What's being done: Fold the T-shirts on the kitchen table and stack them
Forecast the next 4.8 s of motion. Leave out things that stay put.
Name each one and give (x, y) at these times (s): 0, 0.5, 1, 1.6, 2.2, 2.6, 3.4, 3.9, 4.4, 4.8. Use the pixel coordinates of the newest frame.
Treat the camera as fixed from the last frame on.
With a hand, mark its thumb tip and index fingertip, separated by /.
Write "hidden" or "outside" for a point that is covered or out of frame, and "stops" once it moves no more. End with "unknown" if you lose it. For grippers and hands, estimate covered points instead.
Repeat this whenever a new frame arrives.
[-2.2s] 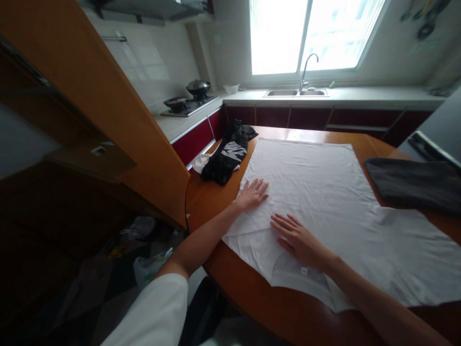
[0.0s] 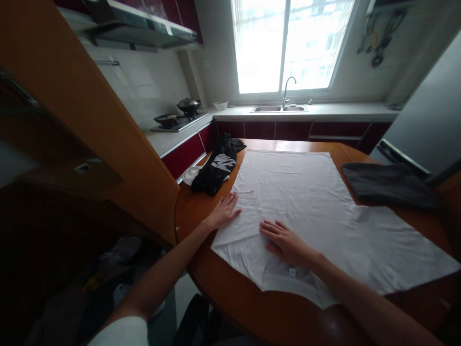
white T-shirt: (297, 202) (294, 202) (289, 197) (289, 197) (289, 197) (289, 197) (281, 196) (281, 196) (287, 195) (285, 195)
left hand: (240, 209)/(239, 196) (252, 201)/(252, 192) (257, 200)/(256, 190) stops
right hand: (268, 246)/(257, 231) (268, 246)/(257, 230) (266, 246)/(258, 230) (265, 245)/(258, 229) (265, 244)/(259, 228) (266, 243)/(259, 226) (441, 251)/(443, 247) (441, 251)/(439, 252) (381, 213)/(381, 213) (328, 230)/(323, 226)

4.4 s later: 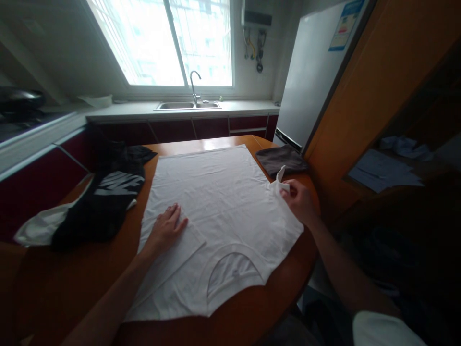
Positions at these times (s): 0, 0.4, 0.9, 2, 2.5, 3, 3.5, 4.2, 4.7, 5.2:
white T-shirt: (213, 202) (213, 202) (217, 203) (215, 202) (217, 200) (214, 199) (217, 201) (218, 211) stops
left hand: (184, 219)/(181, 207) (184, 219)/(180, 207) (180, 209)/(180, 201) (244, 226)/(239, 229) (235, 209)/(242, 208) (248, 188)/(246, 186) (257, 195)/(258, 187) (234, 186)/(232, 178) (177, 244)/(174, 230) (161, 269)/(158, 250)
right hand: (281, 189)/(281, 189) (254, 219)/(251, 217) (267, 184)/(262, 184) (262, 185)/(264, 186) (271, 177)/(266, 176) (263, 184)/(265, 187) (262, 183)/(263, 182) (263, 190)/(264, 179) (264, 205)/(264, 194) (271, 213)/(269, 203)

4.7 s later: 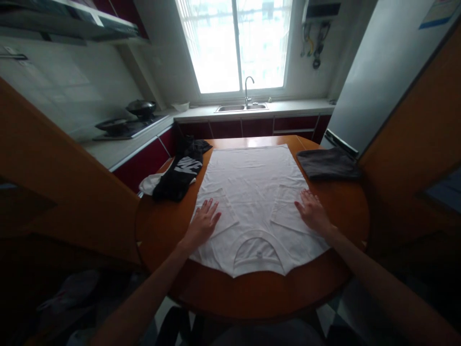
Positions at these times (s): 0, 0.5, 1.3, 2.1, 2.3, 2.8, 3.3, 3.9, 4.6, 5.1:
white T-shirt: (254, 196) (254, 196) (253, 198) (252, 201) (253, 206) (252, 225) (247, 197) (250, 188) stops
left hand: (219, 215)/(218, 204) (206, 229)/(206, 216) (184, 255)/(203, 246) (185, 254)/(194, 251) (182, 255)/(191, 255) (171, 270)/(178, 272) (182, 218)/(184, 217) (197, 206)/(195, 206) (203, 182)/(202, 182) (205, 186)/(206, 186)
right hand: (298, 204)/(300, 193) (304, 213)/(304, 204) (319, 253)/(304, 240) (326, 245)/(315, 242) (327, 247)/(317, 246) (337, 260)/(330, 260) (316, 205)/(314, 205) (305, 198)/(304, 200) (298, 177)/(298, 178) (297, 182)/(297, 184)

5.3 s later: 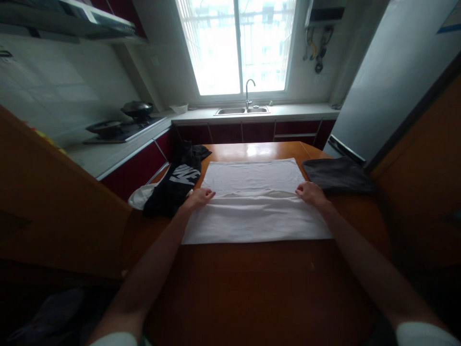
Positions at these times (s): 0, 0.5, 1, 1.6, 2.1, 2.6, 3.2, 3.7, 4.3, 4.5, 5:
left hand: (215, 194)/(213, 197) (229, 189)/(228, 190) (253, 202)/(255, 193) (258, 209)/(261, 197) (258, 207)/(260, 196) (258, 208)/(260, 197) (257, 208)/(260, 197) (259, 210)/(261, 198) (217, 208)/(214, 199) (215, 208)/(211, 198) (246, 213)/(244, 200)
right hand: (296, 192)/(296, 193) (276, 188)/(276, 190) (265, 198)/(265, 190) (261, 204)/(263, 193) (299, 199)/(306, 190) (274, 216)/(278, 202) (271, 202)/(274, 190) stops

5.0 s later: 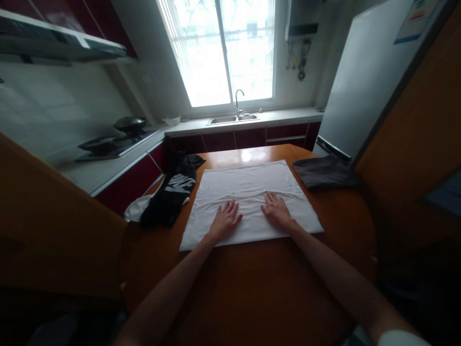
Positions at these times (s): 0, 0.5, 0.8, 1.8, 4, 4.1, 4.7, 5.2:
white T-shirt: (249, 202) (249, 202) (249, 202) (249, 202) (257, 254) (256, 261) (254, 235) (254, 231)
left hand: (241, 215)/(239, 203) (221, 209)/(218, 201) (248, 223)/(246, 209) (196, 241)/(199, 226) unknown
right hand: (263, 206)/(266, 195) (288, 196)/(293, 188) (256, 217)/(256, 204) (300, 214)/(299, 204) (356, 233)/(351, 235) (345, 223)/(343, 226) (309, 211)/(310, 213) (313, 200)/(312, 201)

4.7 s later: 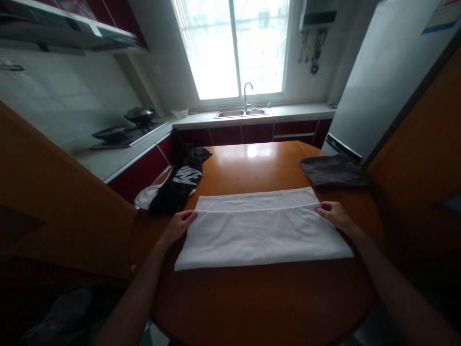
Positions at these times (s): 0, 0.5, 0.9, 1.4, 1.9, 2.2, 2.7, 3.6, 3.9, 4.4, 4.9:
white T-shirt: (259, 229) (260, 225) (259, 221) stops
left hand: (200, 214)/(200, 217) (195, 208)/(194, 208) (205, 202)/(202, 203) (205, 198)/(202, 200) (252, 212)/(253, 200) (260, 214)/(259, 202) (260, 209)/(260, 197) stops
right hand: (315, 209)/(315, 211) (321, 199)/(319, 199) (307, 193)/(310, 196) (306, 190)/(306, 191) (268, 209)/(267, 197) (263, 214)/(263, 201) (290, 201)/(292, 190) (263, 205)/(263, 194) (264, 202)/(266, 192) (294, 189)/(306, 183) (265, 205)/(264, 193)

